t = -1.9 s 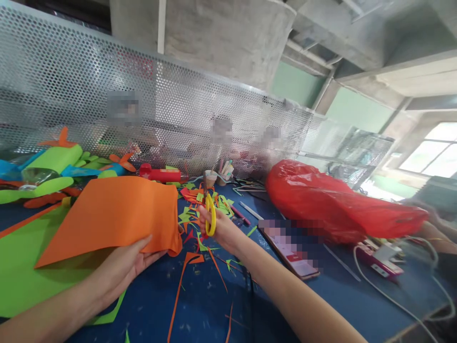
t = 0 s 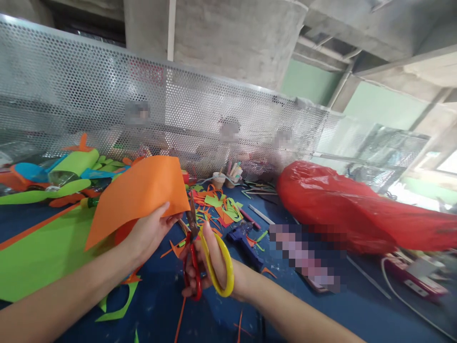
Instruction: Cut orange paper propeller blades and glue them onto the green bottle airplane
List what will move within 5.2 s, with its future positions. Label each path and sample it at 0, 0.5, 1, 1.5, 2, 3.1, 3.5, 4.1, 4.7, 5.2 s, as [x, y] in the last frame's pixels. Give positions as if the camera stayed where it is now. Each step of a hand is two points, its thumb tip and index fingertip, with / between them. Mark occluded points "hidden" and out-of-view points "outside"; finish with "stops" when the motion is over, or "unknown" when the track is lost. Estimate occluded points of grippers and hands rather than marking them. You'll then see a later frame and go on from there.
large orange paper sheet: [141, 195] [124, 213] [124, 209] [124, 208] [123, 208] [123, 210] [123, 210] [123, 210] [125, 210] [133, 217]
red and yellow scissors: [201, 248] [196, 262] [195, 262] [194, 260] hidden [196, 261] [195, 261] [195, 261] [197, 259] [199, 257]
left hand: [172, 203]/[173, 191] [162, 226]/[166, 221] [163, 224]/[166, 220] [161, 221]/[164, 218] [162, 220]/[165, 220] [158, 221]/[164, 217] [158, 221]/[163, 219] [157, 221]/[162, 219] [161, 218]/[163, 217] [171, 226]/[173, 229]
right hand: [200, 218]/[186, 259] [195, 228]/[181, 280] [190, 229]/[175, 282] [188, 232]/[174, 284] unknown

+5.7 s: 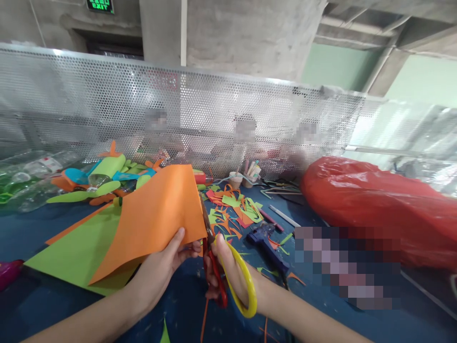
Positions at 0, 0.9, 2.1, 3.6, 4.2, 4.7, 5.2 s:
large orange paper sheet: [156, 217] [156, 216] [156, 218] [158, 223] [158, 231] stops
red and yellow scissors: [218, 257] hidden [218, 254] [224, 248] stops
left hand: [192, 227]/[195, 231] [192, 227]/[197, 229] [191, 226]/[194, 227] [194, 230]/[197, 242] [200, 239]/[205, 258] [198, 240]/[205, 263] [195, 241]/[206, 260]

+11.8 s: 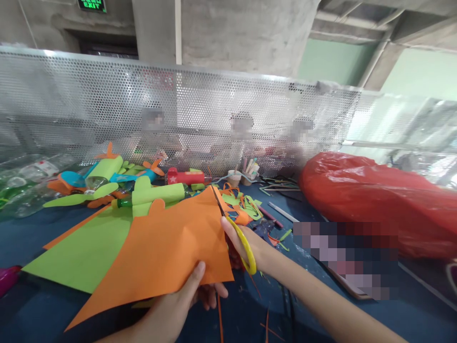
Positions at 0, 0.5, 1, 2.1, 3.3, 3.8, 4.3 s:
large orange paper sheet: [170, 252] [181, 258] [184, 252] [179, 249] [179, 254] [177, 257] [176, 256]
left hand: [206, 263]/[222, 288] outside [204, 183]/[204, 185] [205, 180]/[204, 189] [206, 185]/[205, 193] stops

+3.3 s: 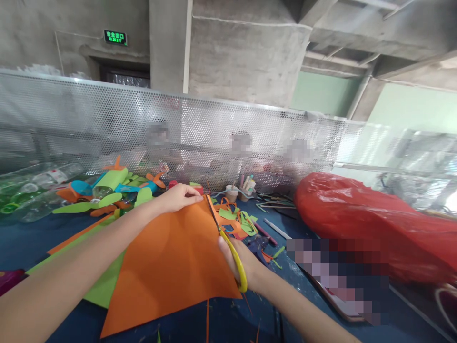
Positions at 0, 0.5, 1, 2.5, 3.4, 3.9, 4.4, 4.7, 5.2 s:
large orange paper sheet: [175, 264] [173, 266] [172, 265] hidden [94, 234] stops
red and yellow scissors: [225, 241] [225, 241] hidden [210, 283] [205, 294] stops
orange paper strip: hidden hidden [231, 228] [231, 228] [213, 233] [213, 234] [170, 238] [178, 252] [178, 249]

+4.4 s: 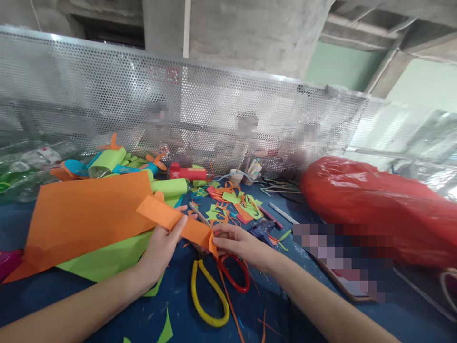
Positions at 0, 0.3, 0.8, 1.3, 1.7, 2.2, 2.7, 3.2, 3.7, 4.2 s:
orange paper strip: [176, 222] [186, 237] [185, 233] [185, 231] [186, 224] [187, 224] [188, 221] [191, 214] [191, 214] [200, 212]
left hand: [188, 215]/[187, 209] [191, 218]/[190, 210] [187, 219]/[193, 217] [193, 223]/[196, 227] [191, 218]/[198, 220] [203, 230]/[205, 228] [202, 229]/[205, 226] [209, 240]/[210, 236] [209, 241]/[210, 236] [206, 242]/[210, 236]
right hand: [210, 239]/[207, 237] [208, 252]/[202, 235] [205, 263]/[201, 259] [201, 250]/[206, 255] [207, 237]/[214, 240] [208, 236]/[217, 239] [208, 232]/[218, 231] [209, 231]/[215, 227] [206, 235]/[214, 241] [202, 241]/[211, 250]

